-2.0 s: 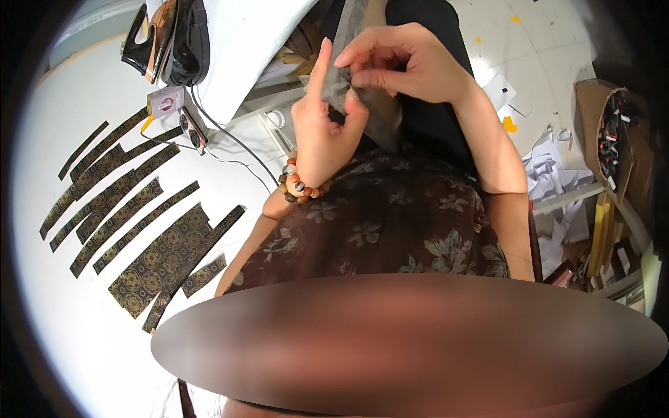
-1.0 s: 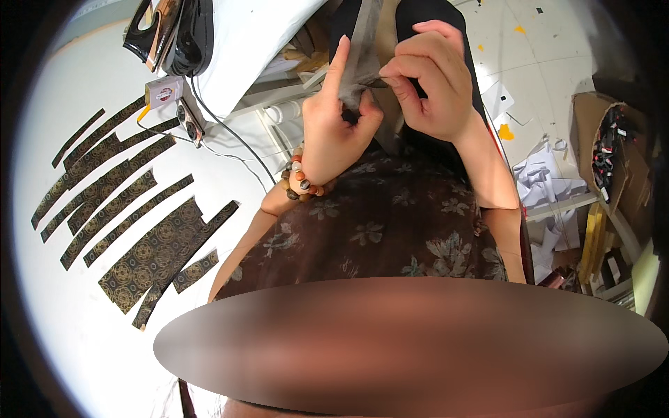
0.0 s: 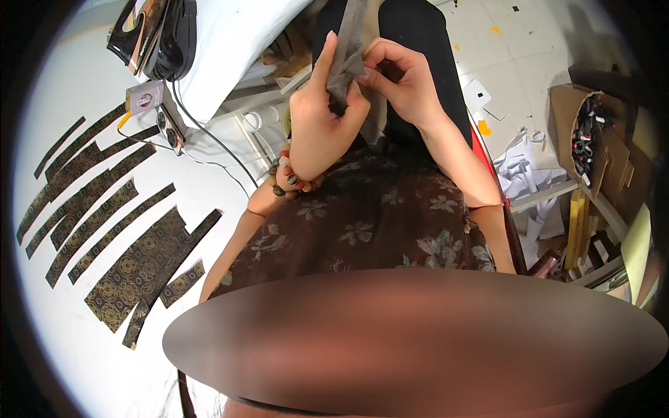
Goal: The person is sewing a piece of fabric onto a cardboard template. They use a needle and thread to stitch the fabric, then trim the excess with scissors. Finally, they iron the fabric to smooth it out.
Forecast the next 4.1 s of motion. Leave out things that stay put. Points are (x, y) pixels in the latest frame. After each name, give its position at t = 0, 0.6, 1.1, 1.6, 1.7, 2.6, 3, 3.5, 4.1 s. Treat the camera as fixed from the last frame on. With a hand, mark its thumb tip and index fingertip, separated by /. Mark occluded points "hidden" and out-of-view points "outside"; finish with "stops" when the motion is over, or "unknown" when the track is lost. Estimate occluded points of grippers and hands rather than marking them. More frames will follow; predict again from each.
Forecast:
grey fabric-covered cardboard template: (355, 69) (359, 62) (357, 62) (352, 66) (350, 64) (362, 57) (359, 57) (360, 70) (360, 62)
left hand: (349, 91)/(333, 35) (360, 86)/(336, 36) (362, 84)/(335, 39) (360, 86)/(336, 36) (362, 88)/(336, 36) (377, 87)/(345, 34) (323, 55)/(330, 20) (385, 60)/(365, 49) (381, 53)/(367, 46)
right hand: (353, 75)/(364, 74) (370, 77)/(382, 78) (361, 78)/(369, 80) (351, 82)/(359, 65) (351, 76)/(358, 62) (392, 52)/(377, 61) (402, 46)/(385, 65) (383, 84)/(389, 89) (408, 69)/(420, 63)

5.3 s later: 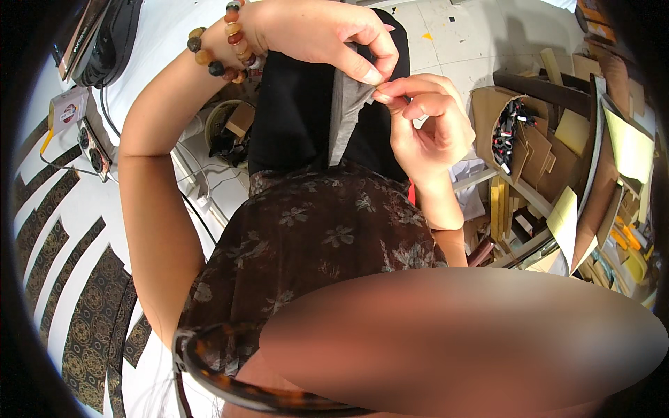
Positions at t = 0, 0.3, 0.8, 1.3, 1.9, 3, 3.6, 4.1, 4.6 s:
grey fabric-covered cardboard template: (350, 90) (350, 90) (351, 91) (352, 90) (353, 92) (357, 111) (352, 99) (353, 101) (359, 97)
left hand: (371, 80)/(358, 77) (371, 80)/(360, 79) (373, 82)/(364, 82) (375, 78)/(373, 84) (369, 82)/(371, 83) (360, 91)/(347, 76) (360, 86)/(347, 78) (358, 89)/(344, 77) (353, 69)/(359, 69)
right hand: (389, 91)/(403, 107) (388, 88)/(398, 107) (383, 101)/(397, 118) (383, 148)/(420, 126) (380, 112)/(392, 118) (357, 98)/(367, 104) (360, 107)/(375, 106) (363, 100)/(369, 101) (365, 82)/(380, 84)

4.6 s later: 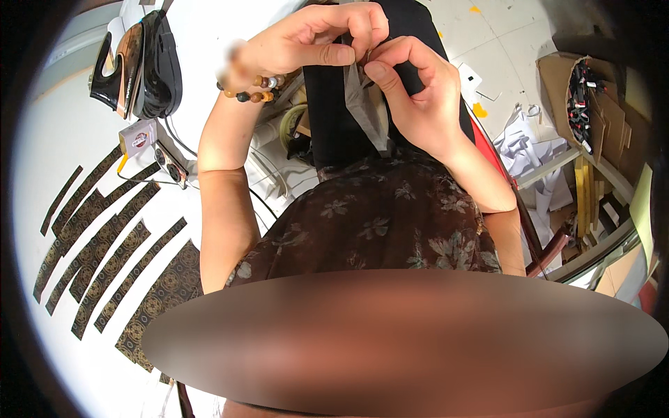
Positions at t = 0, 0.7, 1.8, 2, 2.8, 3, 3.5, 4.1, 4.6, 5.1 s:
grey fabric-covered cardboard template: (362, 86) (361, 84) (355, 80) (346, 84) (341, 84) (340, 79) (338, 83) (337, 84) (336, 82) (345, 84)
left hand: (343, 62)/(354, 58) (354, 51)/(348, 54) (367, 106)/(326, 57) (356, 110)/(330, 74) (354, 111)/(324, 73) (359, 107)/(324, 69) (347, 103)/(316, 76) (342, 105)/(314, 79) (348, 102)/(319, 79) (358, 109)/(326, 79)
right hand: (364, 70)/(379, 67) (364, 70)/(371, 69) (365, 97)/(366, 75) (348, 92)/(346, 69) (345, 94)/(347, 58) (348, 96)/(349, 65) (343, 93)/(359, 88) (345, 89)/(357, 80) (340, 78)/(351, 74) (354, 93)/(368, 94)

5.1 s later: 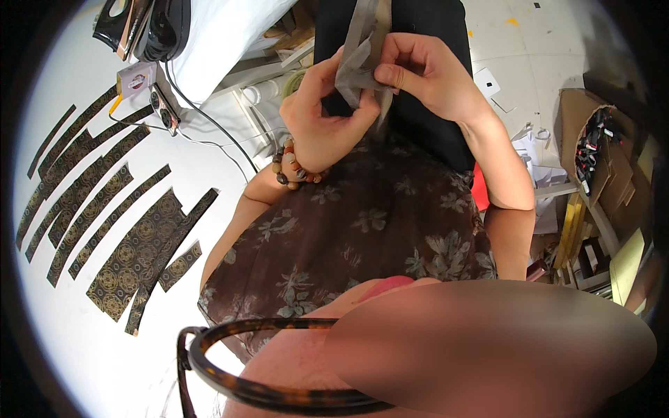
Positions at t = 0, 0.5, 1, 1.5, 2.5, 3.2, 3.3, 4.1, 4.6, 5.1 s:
right hand: (370, 75)/(385, 79) (362, 83)/(377, 83) (363, 80)/(376, 76) (384, 62)/(390, 51) (399, 48)/(389, 44) (376, 79)/(396, 86) (380, 83)/(395, 91) (363, 83)/(376, 90) (357, 82)/(376, 90) (358, 80)/(376, 84)

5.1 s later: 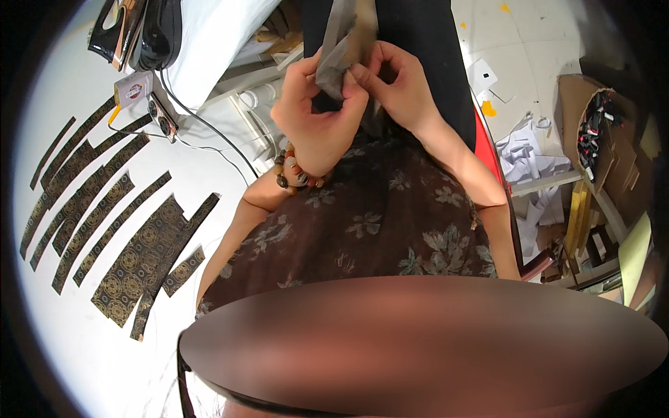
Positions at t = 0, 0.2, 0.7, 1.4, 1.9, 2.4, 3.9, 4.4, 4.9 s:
grey fabric-covered cardboard template: (343, 54) (350, 55) (353, 48) (351, 49) (352, 50) (353, 53) (349, 44) stops
left hand: (352, 78)/(329, 53) (360, 78)/(333, 49) (364, 82)/(338, 42) (362, 84)/(337, 45) (356, 72)/(339, 47) (355, 85)/(342, 49) (373, 77)/(344, 50) (374, 77)/(350, 55) (376, 89)/(342, 50)
right hand: (347, 73)/(365, 76) (364, 68)/(376, 59) (381, 67)/(374, 48) (384, 79)/(361, 57) (385, 74)/(371, 54) (384, 84)/(374, 60) (367, 51)/(368, 62) (368, 52)/(375, 63) (363, 53)/(366, 66)

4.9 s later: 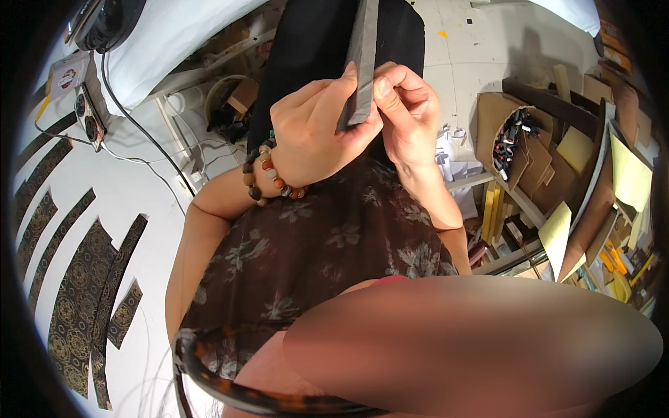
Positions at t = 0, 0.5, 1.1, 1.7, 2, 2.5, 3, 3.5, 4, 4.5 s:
grey fabric-covered cardboard template: (363, 65) (362, 64) (351, 62) (359, 63) (362, 61) (365, 56) (364, 58) (362, 58) (362, 60) (358, 81)
left hand: (371, 113)/(358, 72) (370, 99)/(352, 67) (344, 98)/(338, 78) (351, 101)/(342, 76) (357, 99)/(348, 73) (366, 96)/(354, 74) (371, 97)/(357, 72) (374, 100)/(356, 71) (357, 124)/(365, 91) (367, 127)/(368, 94)
right hand: (379, 80)/(375, 91) (377, 89)/(374, 92) (354, 90)/(364, 70) (375, 76)/(390, 65) (408, 75)/(372, 92) (393, 58)/(383, 69) (390, 63)/(387, 81) (385, 69)/(385, 80) (368, 70)/(387, 88) (372, 71)/(384, 89)

